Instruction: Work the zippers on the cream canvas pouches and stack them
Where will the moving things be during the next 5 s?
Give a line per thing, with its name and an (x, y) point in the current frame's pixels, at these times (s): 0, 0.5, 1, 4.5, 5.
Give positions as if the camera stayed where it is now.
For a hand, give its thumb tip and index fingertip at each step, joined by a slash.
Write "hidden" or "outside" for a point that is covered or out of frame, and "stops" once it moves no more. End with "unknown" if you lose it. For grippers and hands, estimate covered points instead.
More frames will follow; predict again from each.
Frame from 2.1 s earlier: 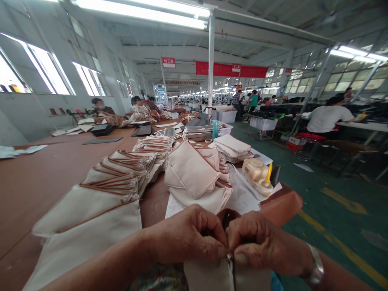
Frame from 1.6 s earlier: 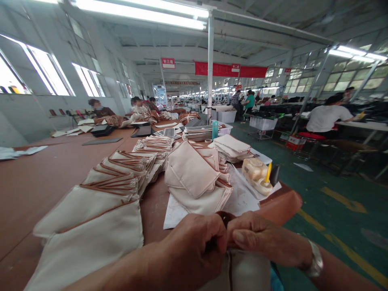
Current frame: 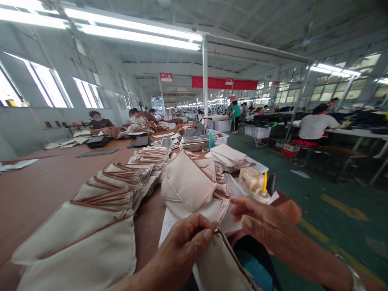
cream canvas pouch with brown zipper: (221, 265) (200, 164) (220, 147) (227, 157) (227, 157)
left hand: (215, 233)/(212, 239) (169, 205)/(171, 192) (209, 180)/(209, 179) (214, 248)/(200, 252) unknown
right hand: (237, 226)/(226, 205) (227, 144)/(224, 147) (215, 154)/(216, 153) unknown

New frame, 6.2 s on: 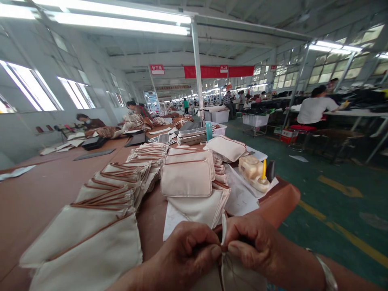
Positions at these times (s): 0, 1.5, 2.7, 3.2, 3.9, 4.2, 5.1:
cream canvas pouch with brown zipper: (229, 273) (233, 272) (230, 278) (231, 278) (238, 283) (231, 282) (230, 286)
left hand: (220, 251)/(218, 263) (210, 249)/(215, 253) (220, 254)/(226, 253) (211, 255)/(216, 265) (210, 267)/(220, 260) (198, 258)/(210, 259) (212, 264)/(219, 268)
right hand: (226, 246)/(231, 255) (230, 247)/(222, 256) (227, 246)/(227, 261) (227, 248)/(232, 263) (225, 254)/(231, 264) (230, 256)/(234, 267) (234, 269)/(233, 268)

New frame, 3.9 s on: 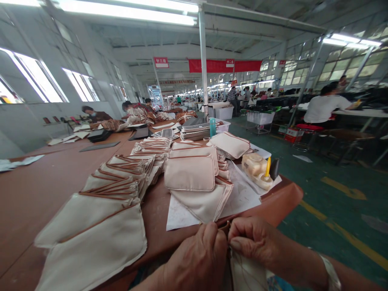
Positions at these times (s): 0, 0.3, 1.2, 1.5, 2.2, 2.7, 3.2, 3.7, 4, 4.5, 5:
cream canvas pouch with brown zipper: (241, 271) (234, 269) (234, 273) (234, 274) (245, 263) (213, 264) (211, 262) (217, 259) (222, 256) (227, 255) (231, 254)
left hand: (213, 255)/(223, 250) (203, 246)/(215, 247) (217, 252)/(223, 256) (220, 260)/(224, 261) (217, 273)/(198, 259) (211, 254)/(197, 243) (225, 270)/(219, 247) (224, 255)/(220, 248) (220, 250)/(221, 245) (220, 238)/(220, 241) (226, 240)/(220, 243)
right hand: (229, 243)/(235, 253) (234, 245)/(238, 257) (238, 258)/(237, 257) (237, 258)/(237, 258) (260, 235)/(264, 242) (236, 259)/(243, 260) (234, 241)/(222, 232) (227, 246)/(230, 245) (227, 234)/(230, 241) (225, 226)/(229, 238) (226, 227)/(232, 239)

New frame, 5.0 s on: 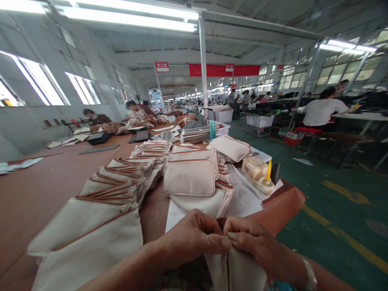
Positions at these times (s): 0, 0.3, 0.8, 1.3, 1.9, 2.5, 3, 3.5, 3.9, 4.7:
cream canvas pouch with brown zipper: (233, 267) (234, 267) (236, 267) (237, 269) (234, 272) (234, 281) (239, 281) (236, 276) (229, 274) (229, 277)
left hand: (227, 250)/(221, 254) (228, 251)/(224, 256) (224, 248)/(227, 253) (220, 248)/(226, 256) (220, 250)/(227, 255) (230, 247)/(227, 266) (238, 259)/(224, 269) (232, 259)/(224, 268) (231, 259)/(234, 268) (244, 267)/(237, 281)
right hand: (227, 237)/(234, 250) (229, 239)/(235, 250) (230, 232)/(238, 248) (229, 250)/(238, 254) (230, 243)/(237, 253) (244, 261)/(241, 272) (240, 241)/(245, 262) (239, 238)/(241, 255) (250, 248)/(243, 254) (257, 266)/(246, 271)

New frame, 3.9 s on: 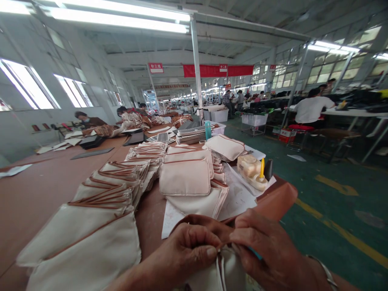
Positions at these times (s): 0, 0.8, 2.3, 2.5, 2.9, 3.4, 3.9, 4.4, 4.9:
cream canvas pouch with brown zipper: (218, 268) (217, 270) (222, 268) (203, 248) (193, 154) (221, 143) (224, 144) stops
cream canvas pouch with brown zipper: (185, 178) (185, 178) (185, 178) (185, 178) (185, 178) (182, 176) (171, 169) (178, 225) (194, 245)
left hand: (220, 254)/(224, 263) (231, 260)/(227, 274) (222, 243)/(203, 261) (204, 214)/(194, 232) (172, 185)/(171, 171) (200, 164)/(199, 161) (158, 160)/(157, 160) (183, 203)/(181, 198) (190, 228)/(191, 229)
right hand: (240, 242)/(233, 248) (245, 259)/(236, 265) (231, 238)/(227, 239) (226, 217)/(214, 191) (213, 134)/(211, 139) (220, 142)/(220, 143) (198, 165)/(198, 163) (183, 196)/(179, 195) (204, 227)/(200, 231)

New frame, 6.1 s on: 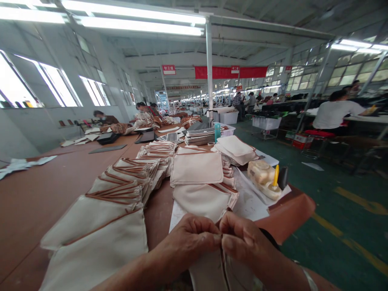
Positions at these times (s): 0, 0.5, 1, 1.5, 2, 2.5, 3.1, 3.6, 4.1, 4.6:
cream canvas pouch with brown zipper: (223, 268) (224, 268) (221, 278) (235, 282) (237, 278) (216, 275) (203, 277) (222, 274) (226, 272) (235, 277)
left hand: (225, 242)/(222, 251) (222, 236)/(222, 255) (230, 244)/(211, 266) (239, 264)/(219, 279) (221, 268)/(222, 272) (201, 278)/(194, 255) unknown
right hand: (222, 236)/(229, 245) (224, 242)/(229, 249) (239, 260)/(230, 267) (238, 247)/(249, 272) (251, 263)/(260, 279) (251, 275)/(273, 262) outside/(206, 253) (223, 250)/(232, 244) (230, 239)/(237, 252) (225, 253)/(233, 252)

